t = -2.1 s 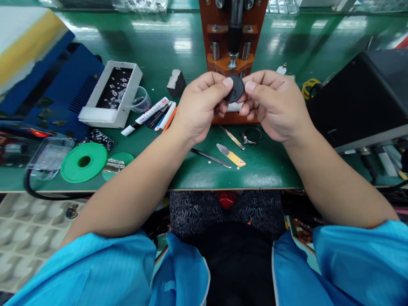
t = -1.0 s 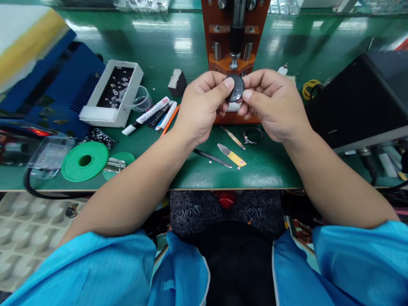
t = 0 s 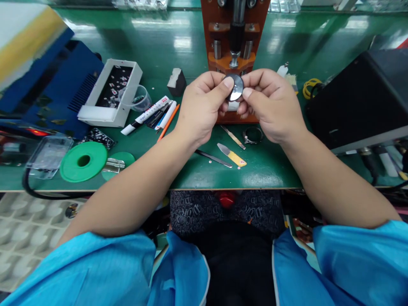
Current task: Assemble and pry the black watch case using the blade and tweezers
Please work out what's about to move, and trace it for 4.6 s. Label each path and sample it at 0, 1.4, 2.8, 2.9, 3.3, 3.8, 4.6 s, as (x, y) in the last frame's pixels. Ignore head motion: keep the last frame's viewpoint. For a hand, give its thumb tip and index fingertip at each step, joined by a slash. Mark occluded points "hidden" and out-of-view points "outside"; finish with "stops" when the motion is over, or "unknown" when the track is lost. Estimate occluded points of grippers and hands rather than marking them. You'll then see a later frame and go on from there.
round black watch case: (234, 88) (235, 93) (225, 82) (226, 84) (232, 87) (232, 87) (239, 95)
left hand: (236, 73)/(225, 90) (248, 93)/(232, 104) (237, 83)/(220, 95) (235, 77)/(214, 91) (237, 72)/(214, 90) (233, 79)/(214, 91) (248, 96)/(233, 108)
right hand: (237, 91)/(238, 88) (242, 97)/(250, 102) (241, 102)/(247, 107) (242, 101)/(247, 104) (239, 99)/(244, 102) (237, 98)/(244, 99) (239, 100)/(255, 104)

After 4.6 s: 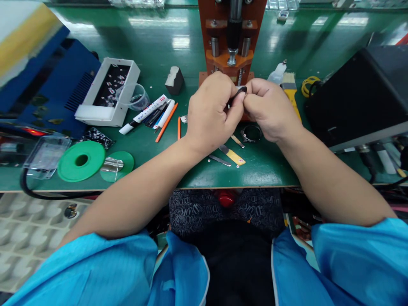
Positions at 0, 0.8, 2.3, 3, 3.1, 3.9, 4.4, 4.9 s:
round black watch case: (237, 93) (234, 88) (232, 84) (233, 85) (235, 85) (232, 82) stops
left hand: (246, 93)/(231, 106) (242, 88)/(223, 99) (234, 67)/(216, 88) (235, 68)/(217, 89) (237, 67)/(218, 90) (232, 65)/(218, 87) (234, 72)/(221, 89) (233, 70)/(219, 89)
right hand: (237, 98)/(253, 103) (239, 98)/(249, 102) (234, 95)/(237, 89) (235, 95)/(239, 92) (237, 97)/(240, 92) (235, 93)/(238, 84) (239, 87)/(239, 84) (239, 90)/(240, 83)

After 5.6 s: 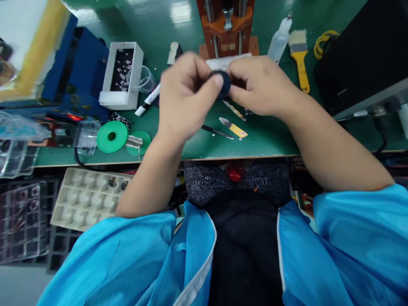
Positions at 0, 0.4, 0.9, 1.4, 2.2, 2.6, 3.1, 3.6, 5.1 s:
round black watch case: (220, 84) (208, 142) (209, 141) (209, 140) (209, 142) (209, 140) (208, 141) (208, 140) (208, 145)
yellow-handled blade: (234, 128) (231, 127) (229, 134) (231, 141) (232, 144) (231, 144) (231, 145) (231, 144) (230, 148)
left hand: (222, 79)/(206, 87) (210, 142)/(202, 146) (213, 148)/(210, 135) (214, 145)/(210, 138) (216, 144)/(211, 140) (216, 143)/(211, 142) (216, 142)/(211, 143) (216, 141)/(210, 143) (215, 149)/(215, 145)
right hand: (228, 89)/(226, 93) (236, 127)/(233, 121) (231, 138)/(219, 132) (226, 145)/(220, 142) (226, 146)/(218, 143) (224, 145)/(217, 145) (224, 146)/(217, 146) (225, 145)/(220, 148) (225, 149)/(227, 154)

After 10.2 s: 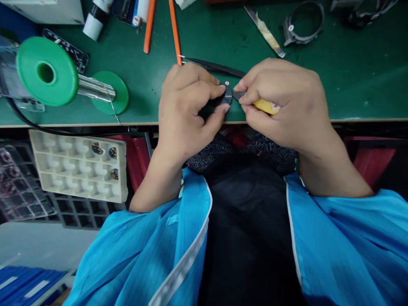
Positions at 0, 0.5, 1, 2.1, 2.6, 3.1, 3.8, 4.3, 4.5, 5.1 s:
left hand: (234, 106)/(227, 100) (234, 106)/(227, 100) (233, 105)/(226, 99) (231, 105)/(228, 99) (233, 106)/(228, 99) (233, 106)/(228, 98) (229, 106)/(232, 99) (230, 110)/(230, 107) stops

